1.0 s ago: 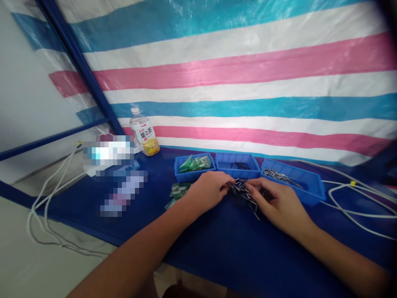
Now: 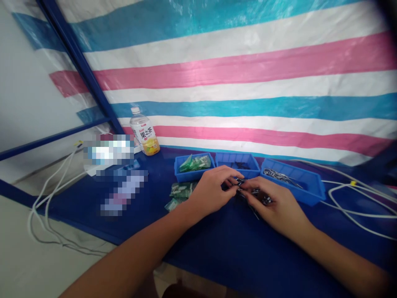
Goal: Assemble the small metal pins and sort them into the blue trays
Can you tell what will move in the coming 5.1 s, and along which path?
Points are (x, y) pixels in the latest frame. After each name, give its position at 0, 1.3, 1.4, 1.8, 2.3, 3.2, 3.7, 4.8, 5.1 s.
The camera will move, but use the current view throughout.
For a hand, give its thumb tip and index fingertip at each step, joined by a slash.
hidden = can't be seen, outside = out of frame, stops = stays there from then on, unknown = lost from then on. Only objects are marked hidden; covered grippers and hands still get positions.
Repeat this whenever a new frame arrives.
small metal pin: (239, 188) (247, 183) (248, 184) (248, 187) (243, 186) (249, 186) (245, 185) (248, 175) (250, 172)
left hand: (234, 187)/(245, 181) (248, 188)/(249, 179) (249, 190)/(251, 179) (246, 188)/(253, 183) (240, 190)/(241, 187) (247, 191)/(251, 183) (240, 188)/(246, 182) (243, 192)/(243, 183) (244, 198)/(243, 186)
right hand: (246, 192)/(242, 191) (251, 187)/(251, 185) (252, 187)/(250, 186) (251, 191)/(250, 190) (248, 192)/(248, 186) (251, 190)/(248, 189) (249, 191)/(247, 183) (248, 177)/(246, 178) (250, 173)/(250, 185)

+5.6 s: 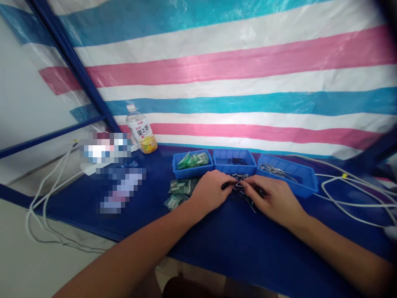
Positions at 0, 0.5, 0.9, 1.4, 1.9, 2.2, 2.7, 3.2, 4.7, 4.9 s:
small metal pin: hidden (240, 179) (243, 180) (244, 175) (243, 179) (240, 178) (237, 184) (241, 177) (246, 166) (246, 164)
left hand: (233, 186)/(239, 184) (238, 178)/(240, 173) (244, 183)/(243, 174) (242, 180)/(244, 169) (244, 182)/(245, 174) (240, 181)/(240, 174) (235, 189)/(239, 184) (239, 179)/(237, 172) (239, 184)/(242, 184) (238, 185)/(241, 184)
right hand: (244, 186)/(241, 188) (245, 185)/(241, 178) (246, 185)/(245, 182) (248, 182)/(243, 174) (246, 182)/(243, 181) (248, 183)/(241, 180) (242, 187)/(239, 183) (246, 181)/(245, 176) (249, 164)/(246, 173) (245, 163)/(246, 174)

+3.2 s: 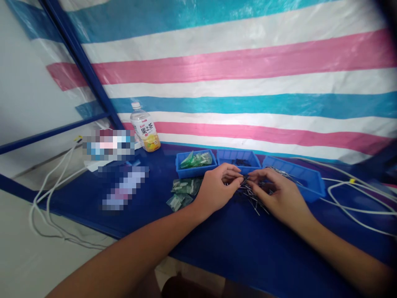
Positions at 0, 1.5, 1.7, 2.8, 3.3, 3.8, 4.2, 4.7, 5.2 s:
small metal pin: (245, 178) (251, 168) (251, 165) hidden hidden hidden hidden hidden hidden
left hand: (244, 181)/(241, 174) (243, 185)/(247, 186) (243, 186)/(245, 185) (240, 178)/(243, 166) (246, 184)/(245, 173) (246, 182)/(246, 178) (245, 181)/(242, 174) (250, 185)/(248, 173) (244, 177)/(244, 175)
right hand: (250, 182)/(249, 178) (254, 165)/(251, 175) (250, 165)/(250, 176) (247, 187)/(244, 186) (245, 188)/(248, 183) (248, 184)/(247, 182) stops

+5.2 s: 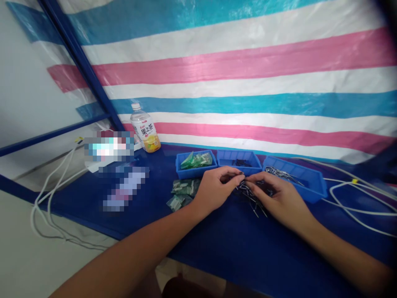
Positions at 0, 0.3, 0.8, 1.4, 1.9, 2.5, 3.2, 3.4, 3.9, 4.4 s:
small metal pin: (245, 179) (246, 180) (246, 180) (243, 179) (245, 183) (244, 184) (254, 173) hidden hidden hidden
left hand: (244, 178)/(245, 176) (245, 184)/(245, 182) (244, 182)/(242, 169) (242, 180)/(244, 178) (246, 188)/(241, 185) (247, 185)/(243, 173) (240, 191)/(243, 185) (236, 186)/(242, 183) (230, 174)/(241, 173) (249, 183)/(248, 179)
right hand: (249, 184)/(246, 182) (250, 184)/(246, 181) (249, 185)/(249, 185) (250, 188)/(244, 184) (250, 185)/(246, 184) (248, 189)/(242, 189) (254, 175)/(258, 191) (250, 183)/(250, 192) (251, 183)/(249, 190) (247, 188)/(247, 184)

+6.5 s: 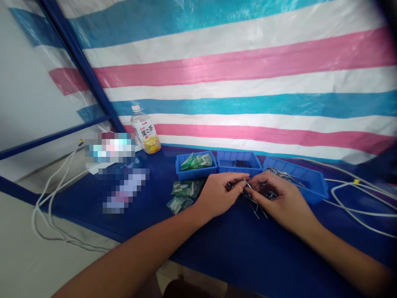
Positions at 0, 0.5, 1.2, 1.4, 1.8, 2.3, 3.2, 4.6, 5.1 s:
left hand: (246, 184)/(251, 177) (239, 181)/(239, 168) (240, 180)/(243, 173) (241, 180)/(243, 174) (241, 182)/(244, 175) (243, 184)/(248, 179) (243, 186)/(245, 184) (249, 186)/(254, 183) (245, 191)/(248, 180)
right hand: (249, 189)/(249, 187) (250, 186)/(246, 182) (248, 193)/(241, 193) (249, 192)/(244, 192) (251, 191)/(241, 187) (254, 187)/(247, 185) (252, 192)/(245, 189) (254, 187)/(251, 187) (253, 188)/(245, 185)

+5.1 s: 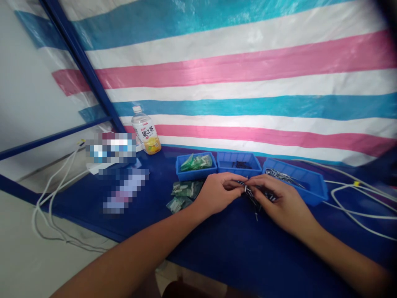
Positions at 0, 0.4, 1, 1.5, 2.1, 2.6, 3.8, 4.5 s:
small metal pin: (246, 186) (246, 182) (246, 187) (263, 165) (270, 169) hidden hidden hidden
left hand: (245, 192)/(248, 181) (247, 188)/(243, 182) (248, 185)/(244, 173) (241, 190)/(242, 182) (237, 190)/(240, 185) (232, 186)/(240, 171) (228, 184)/(239, 181) (230, 181)/(236, 181)
right hand: (253, 189)/(245, 186) (253, 187)/(251, 179) (248, 192)/(245, 197) (260, 171)/(259, 178) (271, 165)/(266, 173) (265, 170)/(259, 178) stops

